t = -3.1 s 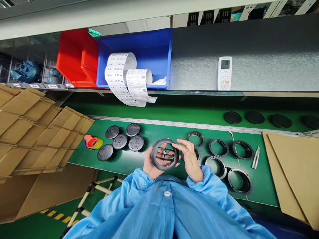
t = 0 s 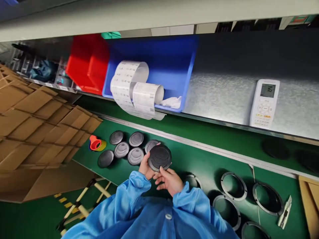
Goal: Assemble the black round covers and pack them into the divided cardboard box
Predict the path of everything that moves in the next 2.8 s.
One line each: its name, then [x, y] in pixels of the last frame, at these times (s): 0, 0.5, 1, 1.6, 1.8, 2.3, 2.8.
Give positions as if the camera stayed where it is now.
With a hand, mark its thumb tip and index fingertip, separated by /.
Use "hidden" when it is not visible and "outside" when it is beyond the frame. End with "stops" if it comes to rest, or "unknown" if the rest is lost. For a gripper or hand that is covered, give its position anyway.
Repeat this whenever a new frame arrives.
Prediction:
black round louvered cover: [160, 158] [142, 195] [150, 200] [191, 189] [187, 187] [178, 187] [139, 177]
black plastic ring: [191, 184] [191, 184] [191, 184] [191, 184] [187, 186] [180, 187] hidden
left hand: [151, 152]/[159, 145] [135, 180]/[148, 165] [146, 178]/[158, 174] [154, 185]/[159, 182] [146, 189]/[151, 186] [135, 199]/[139, 196] outside
right hand: [160, 168]/[157, 178] [153, 184]/[149, 177] [149, 215]/[154, 189] [180, 196]/[196, 177] [177, 190]/[191, 173] [173, 194]/[174, 174] [136, 181]/[139, 166]

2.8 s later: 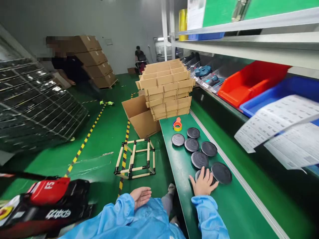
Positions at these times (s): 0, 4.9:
right hand: [193, 175]/[203, 168] outside

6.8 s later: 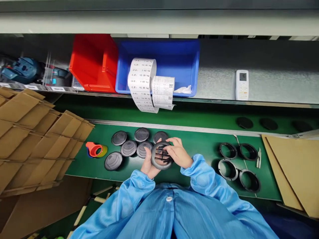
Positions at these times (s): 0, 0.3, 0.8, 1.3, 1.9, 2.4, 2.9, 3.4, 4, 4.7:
black round louvered cover: [162, 155] [169, 157] [211, 160] [203, 162] [184, 151] [180, 149] [176, 148] stops
black round louvered cover: [244, 123] [244, 123] [244, 123] [244, 123] [244, 123] [226, 130] [200, 140] [161, 155] [164, 163] [225, 146]
left hand: [148, 146]/[160, 140] [153, 146]/[167, 142] [184, 154]/[186, 155] [168, 166]/[169, 165] [187, 161]/[186, 156] unknown
right hand: [167, 148]/[162, 151] [180, 158]/[173, 148] [199, 162]/[215, 152] [194, 164]/[206, 153] [190, 139]/[190, 135] unknown

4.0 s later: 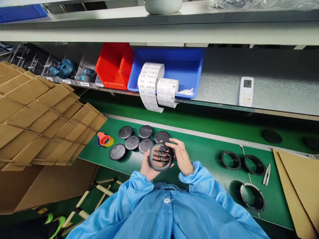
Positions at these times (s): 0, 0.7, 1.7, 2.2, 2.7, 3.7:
black round louvered cover: [161, 157] [230, 154] [201, 147] [200, 145] [193, 141] [192, 144]
black round louvered cover: [272, 136] [272, 136] [272, 136] [272, 136] [238, 142] [162, 155]
left hand: [151, 148]/[163, 144] [177, 157]/[180, 157] [176, 158]/[177, 161] [202, 161]/[210, 154] [194, 151]/[195, 144] [151, 139]/[163, 137]
right hand: [174, 150]/[164, 146] [221, 157]/[233, 145] [195, 144]/[198, 136] unknown

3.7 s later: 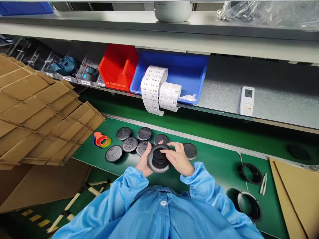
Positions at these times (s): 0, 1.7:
black round louvered cover: [159, 159] [237, 189]
left hand: [151, 143]/[162, 141] [164, 159]/[161, 158]
right hand: [167, 154]/[161, 151] [235, 185]/[257, 190]

